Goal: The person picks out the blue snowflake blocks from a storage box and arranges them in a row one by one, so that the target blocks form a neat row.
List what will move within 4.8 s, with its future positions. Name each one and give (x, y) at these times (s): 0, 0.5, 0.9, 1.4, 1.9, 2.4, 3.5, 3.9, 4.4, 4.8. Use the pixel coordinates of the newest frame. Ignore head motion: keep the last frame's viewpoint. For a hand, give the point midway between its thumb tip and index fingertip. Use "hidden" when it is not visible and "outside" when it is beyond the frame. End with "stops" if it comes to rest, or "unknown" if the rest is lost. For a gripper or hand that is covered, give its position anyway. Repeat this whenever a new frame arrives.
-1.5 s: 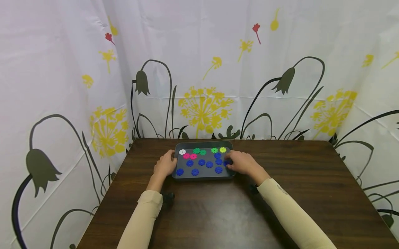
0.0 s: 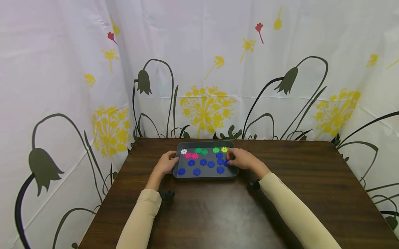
blue snowflake block: (226, 163) (227, 159) (236, 151) (243, 156) (245, 160) (245, 160) hidden hidden (246, 161) (246, 161)
right hand: (220, 161) (222, 157) (229, 150) (238, 154) (239, 157) (241, 156) (218, 160) (213, 165) (214, 168) (214, 170)

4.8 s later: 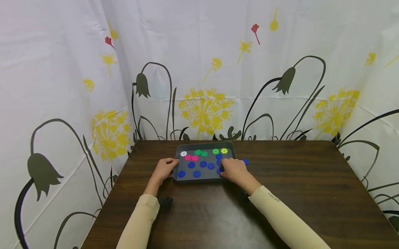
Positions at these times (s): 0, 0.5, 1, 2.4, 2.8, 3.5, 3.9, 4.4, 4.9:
blue snowflake block: (219, 171) (219, 170) (219, 169) (242, 157) (249, 158) (256, 161) (252, 161) stops
right hand: (214, 171) (213, 169) (213, 168) (237, 155) (244, 155) (250, 158) stops

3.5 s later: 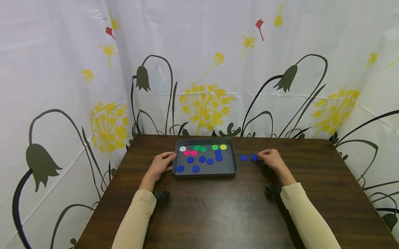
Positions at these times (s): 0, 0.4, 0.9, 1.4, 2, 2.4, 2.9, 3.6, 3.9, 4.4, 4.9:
right hand: (249, 155) (246, 155) (246, 155) (246, 154) (243, 149) (225, 149) (214, 156) stops

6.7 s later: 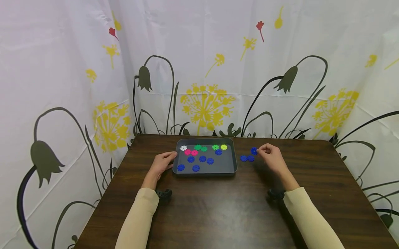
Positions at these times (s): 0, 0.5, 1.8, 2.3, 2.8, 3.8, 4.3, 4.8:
blue snowflake block: (254, 151) (260, 158) stops
right hand: (249, 150) (255, 157) (253, 155) (240, 150) (223, 149) (210, 151) stops

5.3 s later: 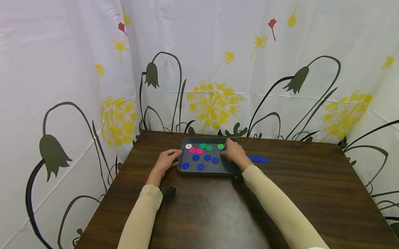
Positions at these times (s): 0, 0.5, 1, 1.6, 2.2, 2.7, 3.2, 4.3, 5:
blue snowflake block: (222, 152) (222, 153) (222, 153) (223, 152) (230, 153) (247, 146) (261, 146) (273, 160) (272, 160)
right hand: (216, 151) (216, 150) (215, 153) (216, 150) (225, 150) (242, 145) (256, 146) (266, 158) (266, 157)

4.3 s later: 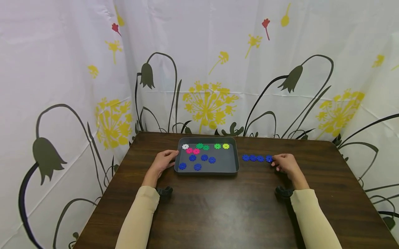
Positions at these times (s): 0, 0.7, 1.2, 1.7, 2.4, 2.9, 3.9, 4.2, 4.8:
right hand: (263, 157) (262, 156) (257, 153) (231, 149) (207, 155) (205, 158) stops

